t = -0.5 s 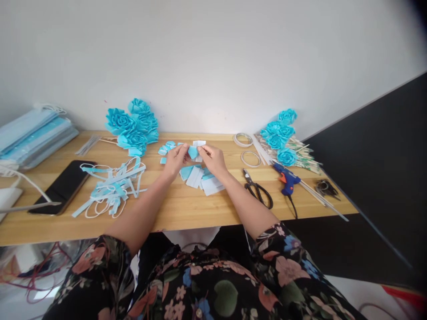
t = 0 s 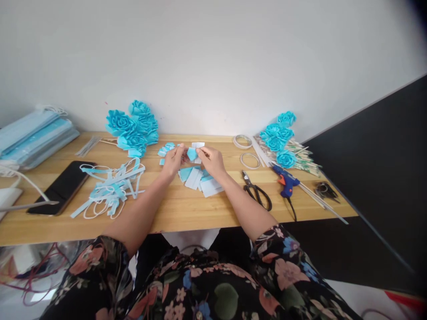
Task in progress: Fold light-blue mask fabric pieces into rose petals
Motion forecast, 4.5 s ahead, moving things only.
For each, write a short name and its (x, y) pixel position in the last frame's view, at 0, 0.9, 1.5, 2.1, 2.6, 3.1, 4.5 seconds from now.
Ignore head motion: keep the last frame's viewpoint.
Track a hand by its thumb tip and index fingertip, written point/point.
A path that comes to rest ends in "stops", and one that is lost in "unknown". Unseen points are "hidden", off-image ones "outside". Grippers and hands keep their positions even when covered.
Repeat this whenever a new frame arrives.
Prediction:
left hand: (186, 142)/(189, 155) (185, 142)/(189, 156) (194, 151)/(190, 155) (192, 149)/(189, 156) (194, 152)/(191, 155) (188, 146)/(185, 158) (197, 155)/(192, 159)

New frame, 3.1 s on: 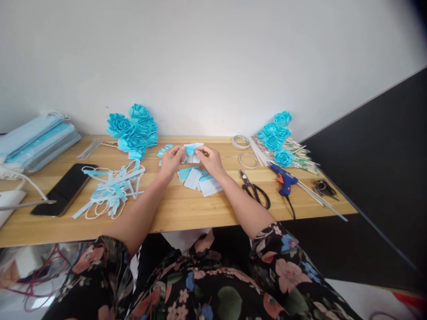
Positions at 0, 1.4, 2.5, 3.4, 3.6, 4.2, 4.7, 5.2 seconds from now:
pleated white and light-blue mask fabric piece: (194, 151) (197, 147) (192, 151) (185, 152) (185, 153) (186, 155) (188, 152) (190, 153)
left hand: (186, 147)/(183, 158) (195, 156)/(191, 160) unknown
right hand: (196, 151)/(194, 154) (196, 149)/(196, 153) (194, 152)/(200, 131) (192, 157)/(192, 154) (192, 157)/(191, 156) (192, 156)/(193, 156) (194, 154)/(194, 143) (193, 156)/(192, 143)

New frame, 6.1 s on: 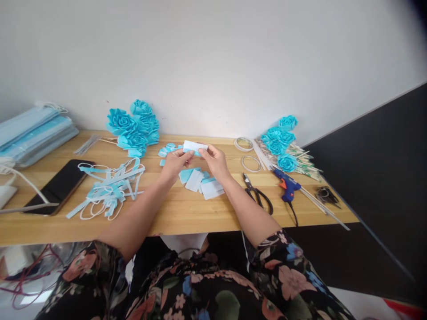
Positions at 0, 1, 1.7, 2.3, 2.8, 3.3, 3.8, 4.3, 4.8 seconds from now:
pleated white and light-blue mask fabric piece: (195, 148) (192, 148) (191, 149) (193, 148) (185, 144) (189, 147) (191, 146) (192, 146) (196, 148)
left hand: (196, 151)/(192, 158) (192, 149)/(189, 155) (191, 150)/(187, 158) (194, 150)/(189, 158) (188, 147)/(185, 153) (193, 150)/(188, 158) (195, 150)/(190, 160) (197, 153)/(191, 160) (196, 151)/(191, 156)
right hand: (199, 149)/(197, 145) (196, 153)/(195, 144) (193, 156)/(193, 146) (197, 152)/(195, 143) (199, 157)/(187, 152) (195, 155)/(193, 156) (198, 152)/(199, 152) (198, 152)/(197, 141) (197, 153)/(195, 149)

